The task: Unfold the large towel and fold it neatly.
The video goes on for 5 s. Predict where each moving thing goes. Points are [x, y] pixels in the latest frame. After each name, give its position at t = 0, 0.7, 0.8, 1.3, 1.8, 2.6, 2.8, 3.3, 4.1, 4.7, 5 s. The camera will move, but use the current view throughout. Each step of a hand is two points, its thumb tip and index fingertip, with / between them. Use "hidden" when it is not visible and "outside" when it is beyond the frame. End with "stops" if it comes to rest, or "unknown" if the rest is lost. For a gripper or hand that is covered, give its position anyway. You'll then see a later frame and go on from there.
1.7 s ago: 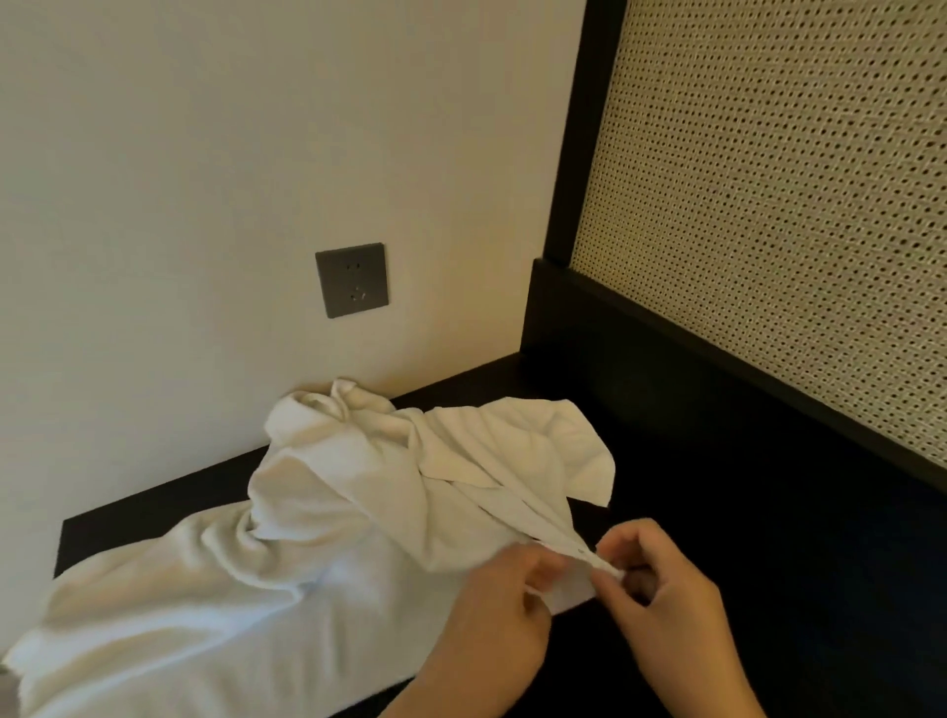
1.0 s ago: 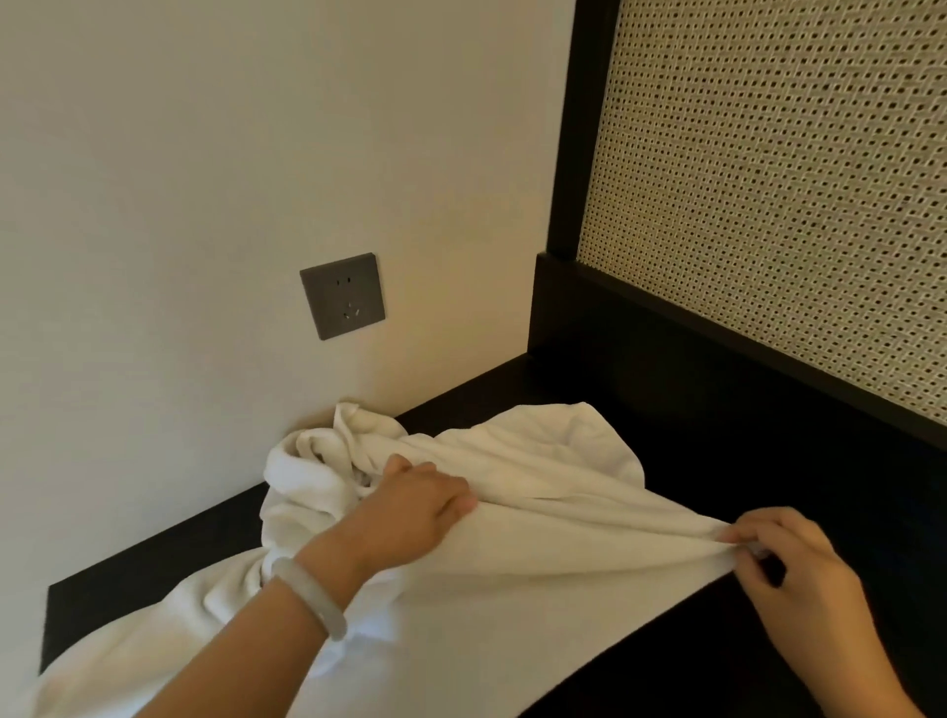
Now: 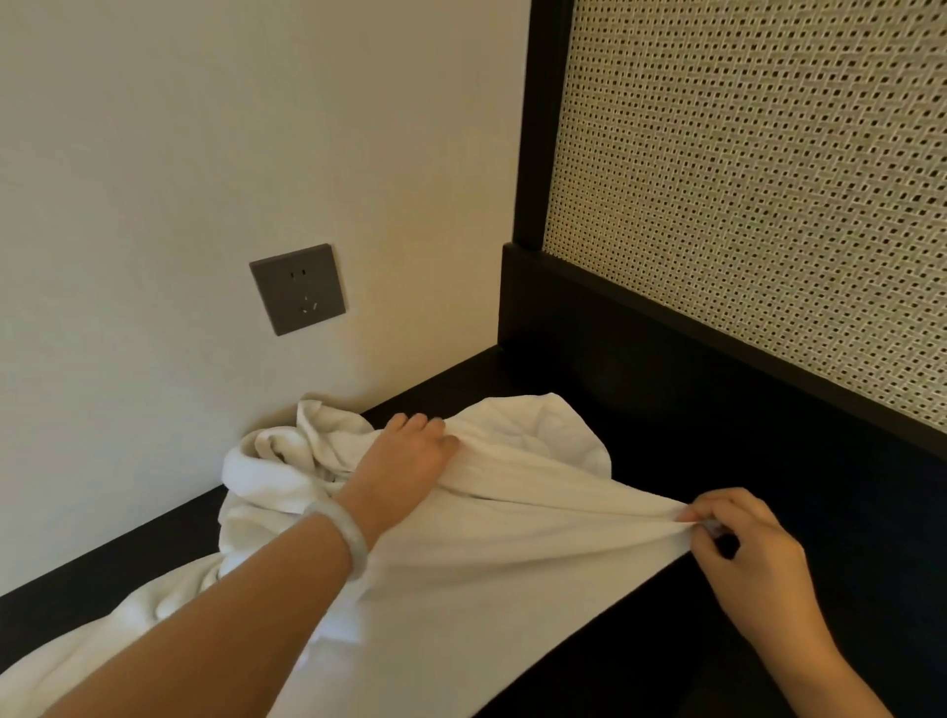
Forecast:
left hand: [436, 454]/[452, 436] [400, 477]/[426, 480] [410, 483]/[434, 489] [437, 470]/[443, 468] [486, 459]/[481, 461] [450, 518]/[445, 502] [466, 540]/[486, 502] [507, 536]/[499, 521] [442, 509]/[471, 506] [378, 471]/[363, 474] [387, 454]/[356, 456]
right hand: [693, 540]/[677, 521] [696, 540]/[677, 520] [694, 539]/[676, 518] [696, 535]/[677, 513] [702, 543]/[684, 521] [700, 541]/[682, 519] [699, 538]/[682, 516] [700, 539]/[686, 518] [698, 523]/[685, 505] [690, 506]/[672, 486] [700, 480]/[678, 461]

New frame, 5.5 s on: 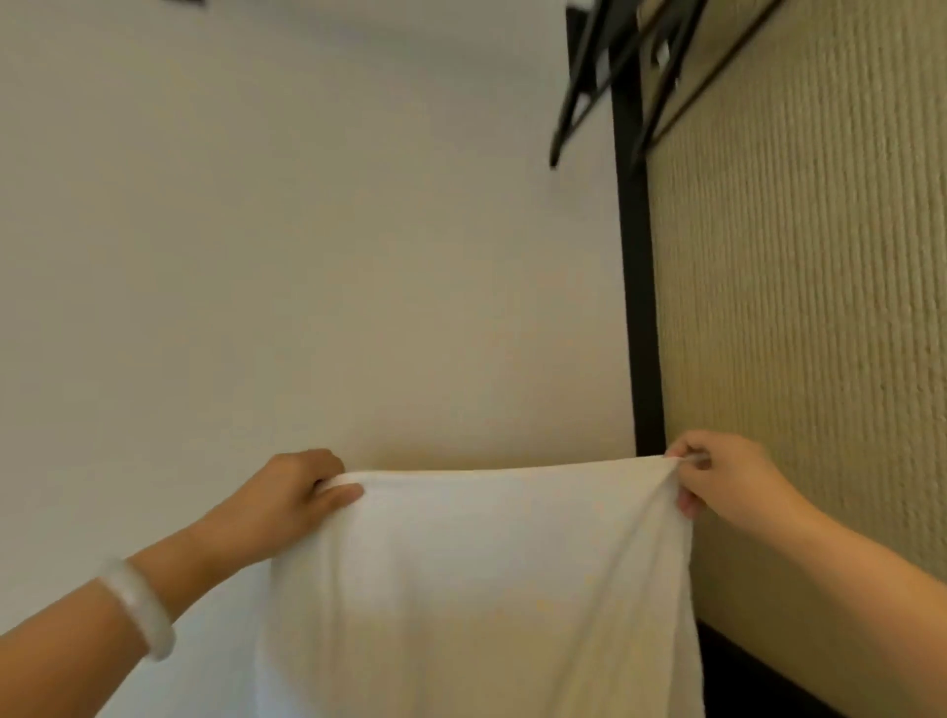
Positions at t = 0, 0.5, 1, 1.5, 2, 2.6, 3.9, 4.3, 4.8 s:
large white towel: [481, 614] [402, 456] [473, 596] outside outside [516, 706] [441, 452] [437, 492] outside
left hand: [358, 485]/[328, 506] [286, 287]/[216, 293] [312, 544]/[275, 564] outside outside [348, 609]/[359, 622] [265, 344]/[252, 340] [240, 360]/[244, 349] outside
right hand: [682, 468]/[667, 477] [599, 295]/[611, 298] [591, 378]/[586, 367] [581, 419]/[576, 419] [574, 401]/[569, 399] [614, 415]/[613, 413] [593, 337]/[594, 327] [572, 363]/[579, 362] outside

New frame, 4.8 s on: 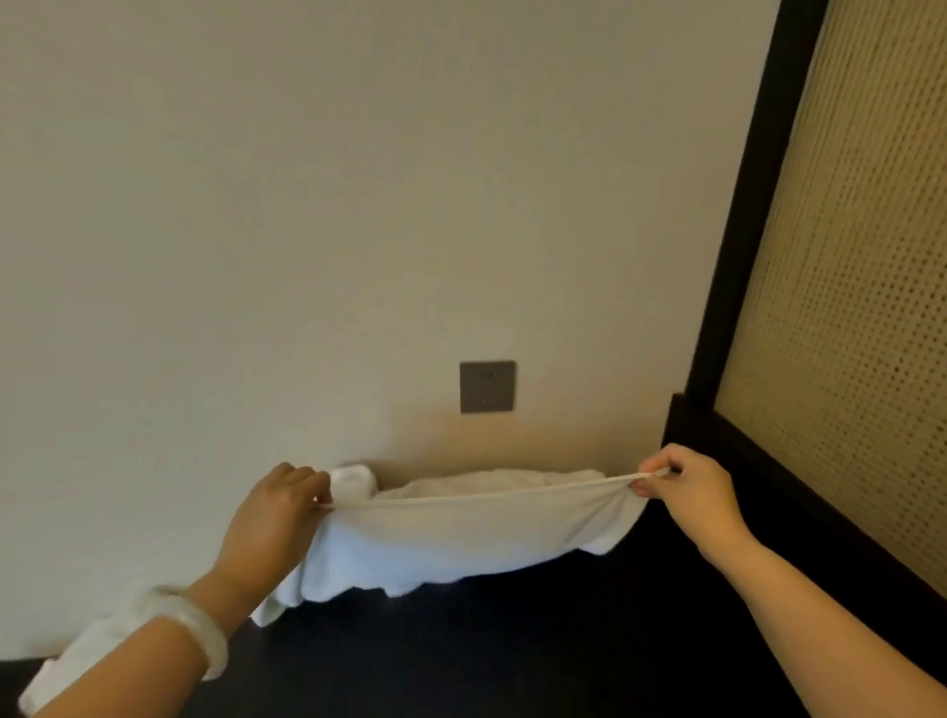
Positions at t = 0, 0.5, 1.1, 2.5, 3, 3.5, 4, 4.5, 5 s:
large white towel: [451, 533] [466, 621] [449, 640] [452, 649] [463, 651] [500, 674] [490, 687] [435, 705] [459, 688]
left hand: [313, 513]/[316, 518] outside outside outside outside/[402, 672] outside outside/[284, 693] outside outside/[200, 715]
right hand: [634, 483]/[641, 481] outside outside outside outside/[579, 663] outside/[480, 695] outside/[418, 705] outside/[428, 698] outside/[427, 694]

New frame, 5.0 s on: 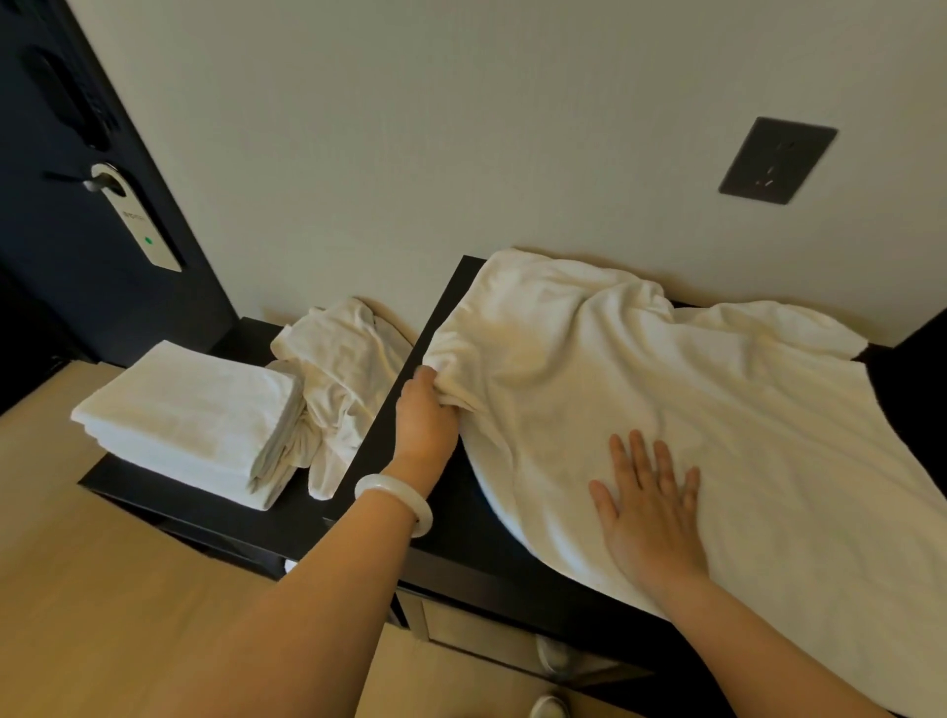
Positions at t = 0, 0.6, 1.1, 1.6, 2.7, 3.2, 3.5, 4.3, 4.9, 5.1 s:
large white towel: [673, 437] [629, 439] [624, 443] [612, 447] [615, 449] [611, 457] [607, 455] [612, 466] [602, 434] [601, 435]
left hand: [443, 393]/[443, 380] [313, 479]/[330, 450] [320, 477]/[331, 464] [331, 459]/[326, 477] [376, 370]/[365, 377] [354, 370]/[346, 362] [498, 423]/[495, 381] [512, 426]/[509, 379] [494, 434]/[489, 392] [414, 388]/[387, 367]
right hand: [600, 480]/[621, 434] [600, 480]/[622, 434] [599, 480]/[622, 435] [621, 488]/[655, 451] [630, 474]/[645, 429] [630, 472]/[645, 427] [628, 475]/[644, 428] [609, 456]/[616, 411] [607, 440]/[615, 429] [605, 426]/[611, 417]

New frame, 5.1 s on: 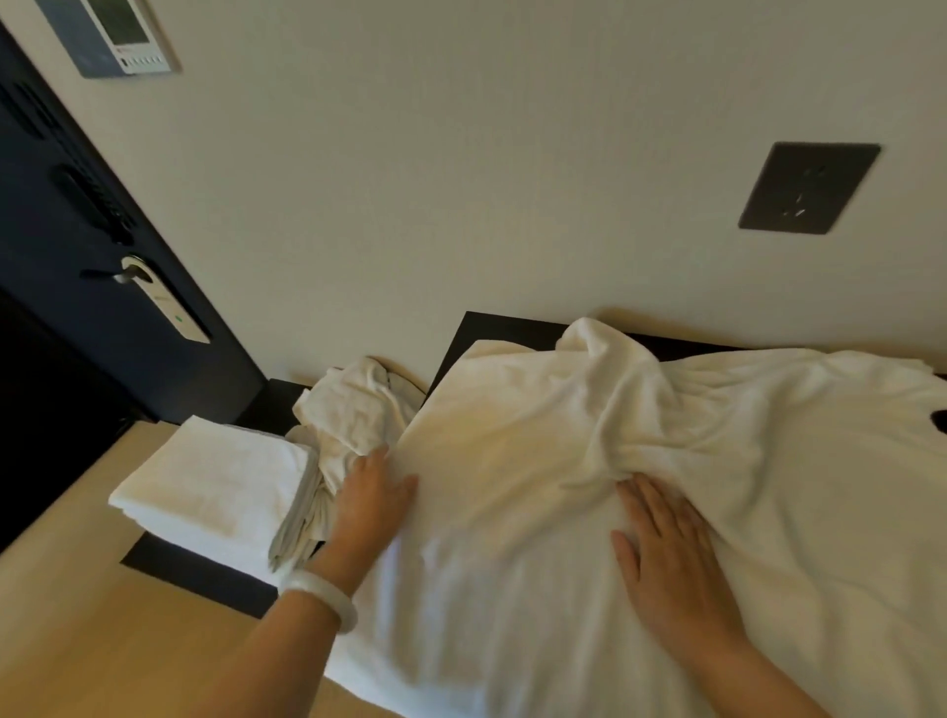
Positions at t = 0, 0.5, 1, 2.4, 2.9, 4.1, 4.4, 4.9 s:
large white towel: [621, 526] [613, 534] [616, 527] [656, 509] [666, 512] [623, 515] [629, 545] [642, 504]
left hand: [411, 475]/[384, 451] [430, 414]/[432, 435] [404, 409]/[378, 391] [729, 559]/[711, 505] [731, 557]/[726, 502] [490, 490]/[472, 435] [496, 563]/[480, 524] [493, 423]/[487, 393]
right hand: [621, 523]/[634, 500] [619, 534]/[626, 488] [608, 534]/[633, 473] outside outside [681, 505]/[688, 464] [713, 571]/[723, 544] [654, 442]/[658, 426]

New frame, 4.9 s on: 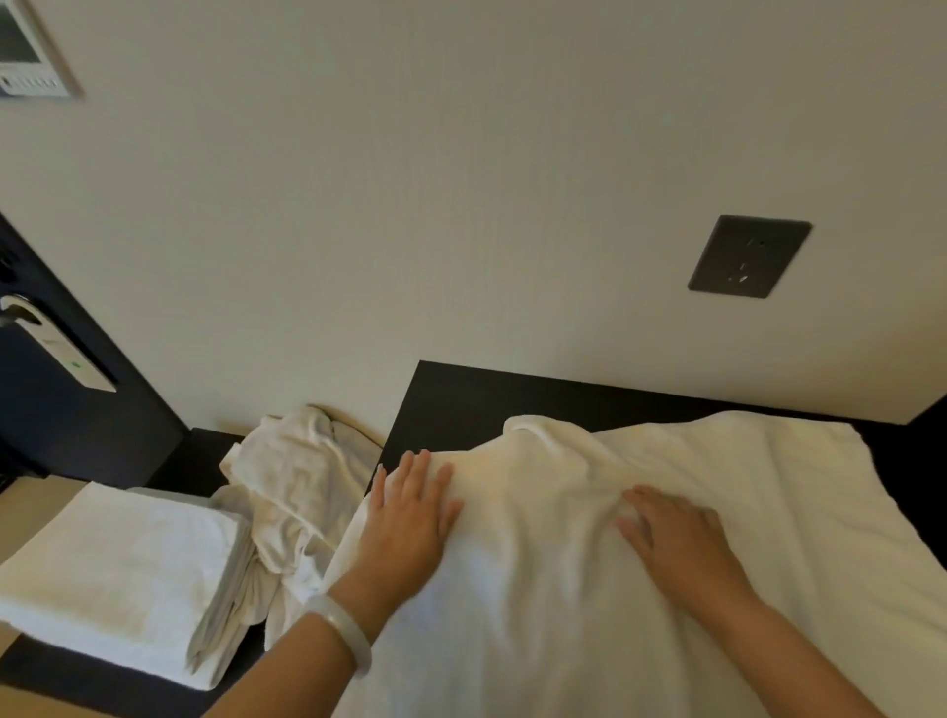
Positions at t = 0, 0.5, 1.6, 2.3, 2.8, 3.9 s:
large white towel: [614, 577] [608, 560] [596, 589] [552, 501] [547, 489] [597, 499]
left hand: [456, 497]/[446, 458] [501, 474]/[513, 447] [465, 485]/[493, 471] [407, 396]/[410, 383] [418, 363]/[410, 368] [457, 433]/[451, 396]
right hand: [621, 507]/[621, 486] [600, 478]/[592, 459] [668, 521]/[668, 529] [617, 420]/[638, 417] [621, 388]/[636, 393] [536, 453]/[547, 416]

